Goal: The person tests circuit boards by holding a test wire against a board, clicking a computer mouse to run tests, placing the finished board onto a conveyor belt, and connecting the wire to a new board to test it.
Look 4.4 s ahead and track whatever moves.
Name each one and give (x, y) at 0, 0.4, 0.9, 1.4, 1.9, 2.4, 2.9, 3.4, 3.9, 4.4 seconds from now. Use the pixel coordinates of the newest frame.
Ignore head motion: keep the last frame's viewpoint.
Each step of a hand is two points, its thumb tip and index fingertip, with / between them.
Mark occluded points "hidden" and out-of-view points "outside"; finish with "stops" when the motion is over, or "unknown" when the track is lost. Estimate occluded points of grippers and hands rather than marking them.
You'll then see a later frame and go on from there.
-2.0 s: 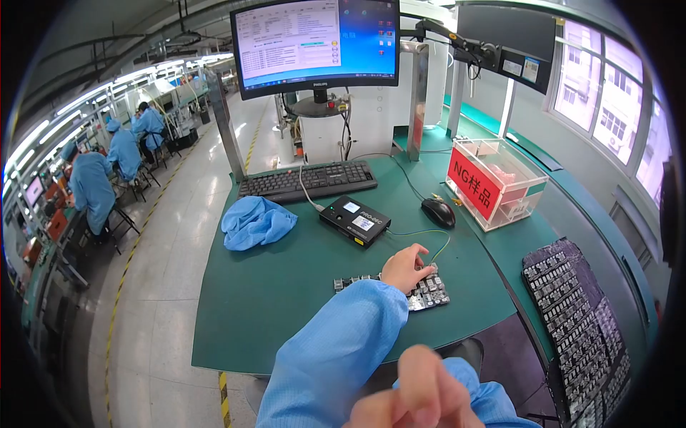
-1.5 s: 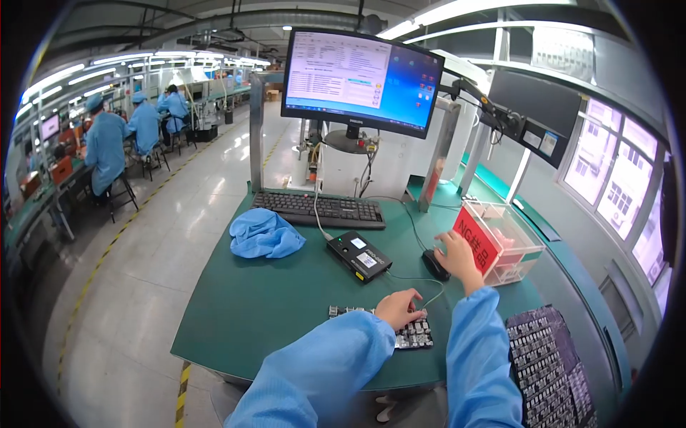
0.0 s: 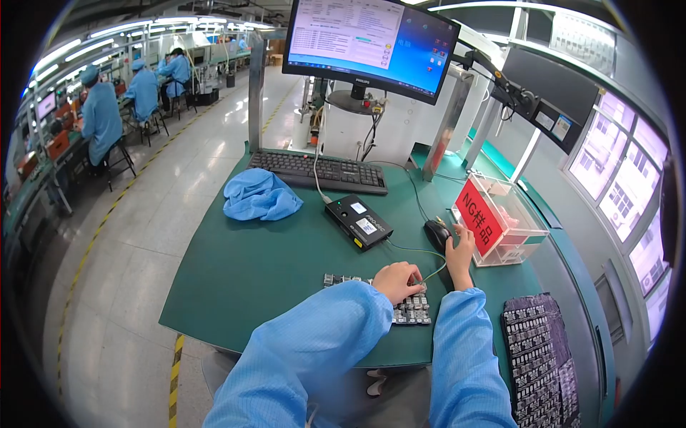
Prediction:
black circuit board panel: (392, 303) (392, 303) (392, 303) (392, 303) (390, 268) (452, 257) (539, 279) (555, 288) (558, 289) (555, 278)
thin yellow-green test wire: (444, 258) (444, 258) (444, 259) (440, 253) (419, 205) (435, 216) (448, 225) (418, 234) (426, 234) (430, 240)
left hand: (422, 289)/(416, 281) (423, 289)/(415, 284) (422, 289)/(414, 284) (422, 276)/(416, 275) (402, 225)/(397, 227) (479, 229)/(485, 237) (452, 245)/(451, 246) (409, 264)/(407, 261) stops
right hand: (450, 239)/(456, 226) (452, 247)/(457, 236) (457, 246)/(461, 235) (442, 290)/(443, 280) (434, 299)/(443, 257) (460, 323)/(494, 273) (555, 312)/(570, 282) (556, 301)/(561, 290) (569, 310)/(577, 300) (563, 384)/(574, 372)

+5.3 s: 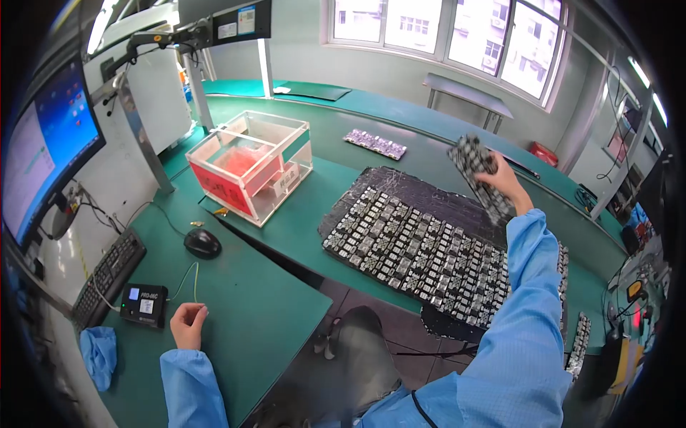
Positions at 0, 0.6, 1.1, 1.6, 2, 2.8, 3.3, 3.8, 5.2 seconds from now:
black circuit board panel: (482, 179) (232, 314) (224, 329) (190, 347) (191, 351) (195, 348) (196, 347) stops
thin yellow-green test wire: (196, 264) (194, 295) (158, 300) (157, 309) (160, 307) (177, 310) stops
left hand: (203, 309)/(201, 308) (209, 353)/(202, 349) (168, 346)/(164, 348) (159, 353)/(154, 352) (159, 352)/(155, 350) (165, 353)/(161, 349) (166, 354)/(162, 351) (168, 353)/(164, 353) (167, 353)/(162, 346)
right hand: (476, 177)/(486, 154) (235, 273)/(196, 278) (212, 319)/(215, 293) (191, 354)/(170, 335) (192, 358)/(171, 342) (192, 359)/(172, 339) (186, 351)/(170, 335) (187, 312)/(184, 309) (196, 256)/(187, 243)

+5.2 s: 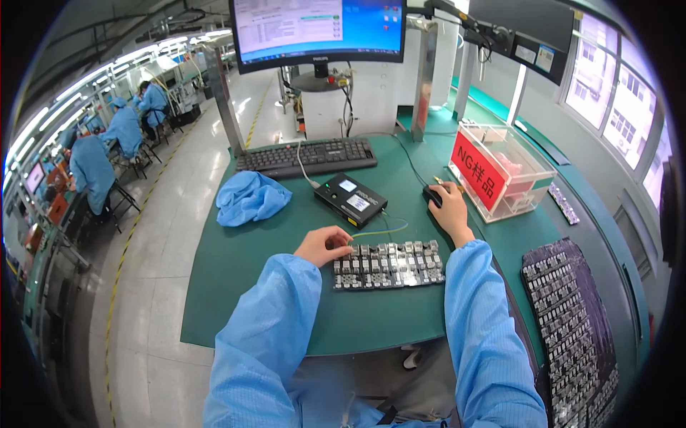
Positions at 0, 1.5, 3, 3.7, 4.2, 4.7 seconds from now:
left hand: (350, 251)/(349, 242) (351, 252)/(347, 243) (351, 252)/(321, 219) stops
right hand: (433, 202)/(433, 188) (430, 201)/(431, 185) (432, 209)/(448, 183) stops

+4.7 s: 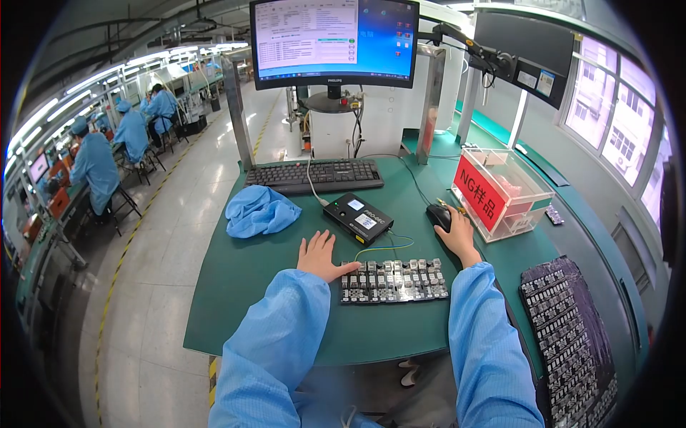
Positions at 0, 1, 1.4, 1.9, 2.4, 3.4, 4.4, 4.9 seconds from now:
right hand: (436, 228)/(450, 206) (436, 228)/(450, 206) (437, 228)/(450, 206) (437, 226)/(450, 205) (433, 220)/(436, 205) stops

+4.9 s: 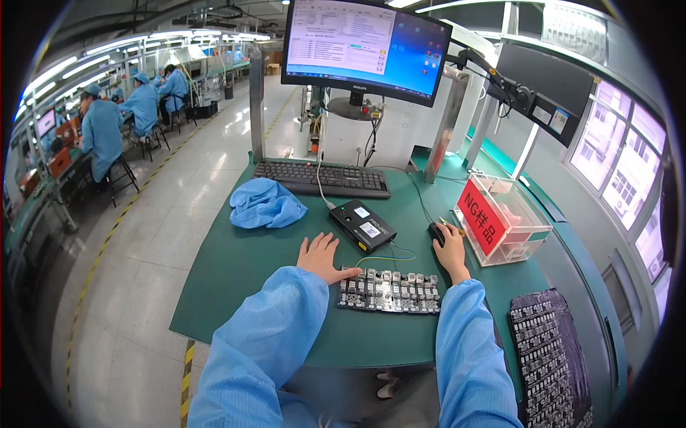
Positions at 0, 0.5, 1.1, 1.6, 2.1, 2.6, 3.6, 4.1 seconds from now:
right hand: (436, 241)/(439, 223) (437, 241)/(440, 223) (436, 241)/(439, 224) (436, 241)/(439, 225) (446, 230)/(452, 220) (435, 233)/(439, 222) (436, 390)/(476, 401) unknown

